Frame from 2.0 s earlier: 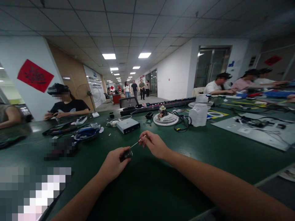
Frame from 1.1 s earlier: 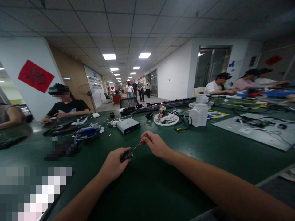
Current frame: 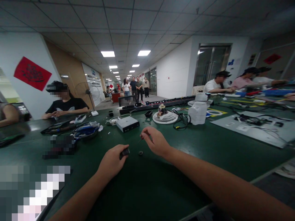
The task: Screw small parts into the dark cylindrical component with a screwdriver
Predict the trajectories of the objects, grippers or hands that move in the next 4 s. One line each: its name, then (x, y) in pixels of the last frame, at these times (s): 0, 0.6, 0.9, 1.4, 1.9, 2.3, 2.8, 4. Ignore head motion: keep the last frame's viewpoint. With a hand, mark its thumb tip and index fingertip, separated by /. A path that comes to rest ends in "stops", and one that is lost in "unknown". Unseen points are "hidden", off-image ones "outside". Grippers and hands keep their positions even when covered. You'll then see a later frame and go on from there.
dark cylindrical component: (124, 153) (123, 153) (125, 154) (127, 157) (129, 157) (128, 154) (123, 150) (125, 154)
small red-handled screwdriver: (144, 136) (148, 145) (144, 145) (146, 145) (145, 148) (141, 145) (145, 132) (140, 141)
small round metal insert: (141, 153) (140, 153) (135, 149) (133, 152) (135, 156) (134, 152) (127, 148) (130, 152)
left hand: (126, 155)/(129, 146) (124, 155)/(127, 146) (126, 156)/(130, 146) (131, 160)/(134, 145) (131, 163)/(136, 147) (130, 159)/(133, 144) (126, 153)/(126, 140) (127, 156)/(130, 146)
right hand: (143, 135)/(141, 136) (140, 155)/(140, 150) (137, 152)/(134, 149) (136, 153)/(132, 155) (136, 157)/(137, 155) (138, 148)/(137, 144) (145, 128)/(144, 127) (140, 139)/(140, 139)

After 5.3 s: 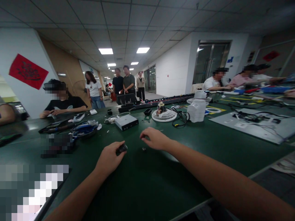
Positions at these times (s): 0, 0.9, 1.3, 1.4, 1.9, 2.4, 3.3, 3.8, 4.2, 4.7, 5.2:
dark cylindrical component: (122, 149) (126, 153) (127, 155) (128, 156) (127, 154) (132, 159) (124, 151) (123, 150) (123, 151) (124, 152) (119, 147)
small red-handled screwdriver: (146, 137) (141, 144) (142, 144) (143, 146) (142, 144) (145, 145) (139, 137) (139, 137) (139, 137) (139, 138) (143, 130)
small round metal insert: (144, 150) (132, 149) (133, 153) (135, 154) (133, 152) (139, 156) (129, 149) (128, 148) (128, 148) (132, 152) (132, 152)
left hand: (124, 151)/(125, 141) (131, 157)/(133, 142) (132, 159)/(134, 143) (133, 161)/(136, 146) (132, 158)/(131, 137) (136, 163)/(137, 141) (128, 154)/(127, 139) (126, 153)/(127, 140) (127, 154)/(129, 144) (127, 155)/(130, 145) (122, 149)/(123, 140)
right hand: (143, 139)/(140, 139) (134, 151)/(131, 150) (135, 154)/(136, 149) (136, 157)/(137, 151) (133, 154)/(134, 149) (140, 155)/(139, 152) (139, 135)/(138, 133) (140, 138)/(138, 136) (140, 137)/(138, 137) (140, 137)/(139, 138) (143, 127)/(145, 128)

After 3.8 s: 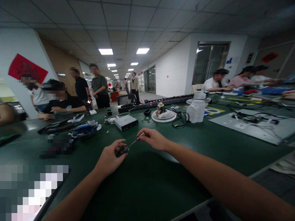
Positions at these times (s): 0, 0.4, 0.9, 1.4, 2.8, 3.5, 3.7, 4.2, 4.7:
dark cylindrical component: (122, 151) (123, 151) (123, 152) (118, 148) (125, 154) (126, 155) (127, 155) (128, 157) (122, 149)
small red-handled screwdriver: (139, 138) (139, 138) (139, 139) (142, 131) (142, 145) (143, 146) (142, 146) (140, 147) (142, 132)
small round metal insert: (127, 149) (128, 149) (131, 153) (131, 153) (133, 148) (132, 152) (133, 152) (133, 157) (126, 146)
left hand: (126, 154)/(126, 141) (126, 155)/(128, 144) (126, 156)/(130, 146) (122, 149)/(123, 140) (127, 158)/(131, 147) (131, 159)/(133, 144) (131, 159)/(133, 145) (131, 162)/(135, 147) (125, 152)/(127, 138)
right hand: (140, 138)/(137, 137) (140, 138)/(138, 138) (140, 138)/(139, 139) (142, 127)/(144, 129) (139, 152)/(134, 150) (134, 153)/(131, 153) (133, 153)/(132, 152) (134, 156)/(136, 151) (141, 135)/(137, 131)

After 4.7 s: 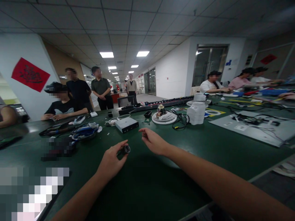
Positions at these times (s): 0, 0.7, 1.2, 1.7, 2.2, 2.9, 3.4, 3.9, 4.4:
small red-handled screwdriver: (143, 134) (139, 139) (140, 139) (141, 139) (141, 140) (140, 140) (141, 142) (141, 149) (142, 143)
small round metal insert: (128, 149) (127, 149) (128, 150) (129, 151) (130, 151) (131, 152) (130, 153) (132, 155) (136, 146)
left hand: (126, 154)/(128, 141) (125, 155)/(127, 145) (126, 155)/(128, 145) (127, 156)/(130, 146) (127, 157)/(131, 147) (128, 157)/(132, 148) (123, 156)/(132, 150) (124, 154)/(127, 145) (125, 156)/(129, 147)
right hand: (142, 137)/(138, 133) (140, 134)/(138, 136) (141, 136)/(140, 137) (142, 136)/(141, 138) (141, 136)/(141, 137) (140, 137)/(141, 139) (138, 140)/(140, 139) (133, 159)/(131, 152) (137, 147)/(134, 144)

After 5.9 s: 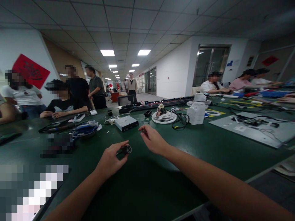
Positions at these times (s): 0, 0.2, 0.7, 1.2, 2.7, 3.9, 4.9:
small red-handled screwdriver: (143, 131) (148, 130) (138, 139) (139, 140) (143, 147) (142, 146) (138, 139)
small round metal insert: (130, 149) (126, 148) (127, 147) (129, 150) (137, 157) (133, 152) (128, 149)
right hand: (140, 134)/(138, 132) (146, 125)/(145, 128) (138, 136)/(138, 137) (139, 135)/(139, 137) (138, 160)/(138, 154) (135, 153)/(135, 150) (139, 137)/(138, 138)

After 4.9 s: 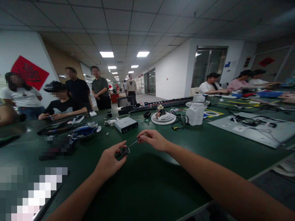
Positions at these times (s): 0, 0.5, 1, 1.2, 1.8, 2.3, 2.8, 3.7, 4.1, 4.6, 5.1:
dark cylindrical component: (122, 152) (124, 152) (123, 151) (121, 151) (126, 155) (127, 156) (127, 156) (127, 157) (129, 157) (127, 153) (125, 151)
small red-handled screwdriver: (138, 140) (139, 141) (149, 129) (146, 138) (143, 145) (143, 148) (143, 146) (142, 146) (141, 146) (148, 130) (140, 140)
small round metal insert: (128, 150) (130, 150) (145, 151) (145, 151) (134, 150) (134, 153) (134, 154) (135, 153) (134, 156) (132, 150) (129, 149)
left hand: (125, 155)/(127, 141) (126, 156)/(128, 142) (125, 155)/(127, 141) (124, 154)/(125, 140) (129, 158)/(130, 142) (131, 160)/(134, 144) (131, 160)/(133, 144) (132, 161)/(136, 150) (132, 160)/(137, 151) (129, 156)/(133, 145) (127, 154)/(130, 144)
right hand: (139, 138)/(138, 139) (139, 139)/(138, 140) (146, 130)/(143, 132) (144, 141)/(141, 141) (136, 152)/(134, 151) (136, 155)/(134, 154) (135, 156)/(134, 152) (136, 154)/(134, 152) (135, 155)/(136, 152) (145, 132)/(142, 132) (139, 138)/(138, 138)

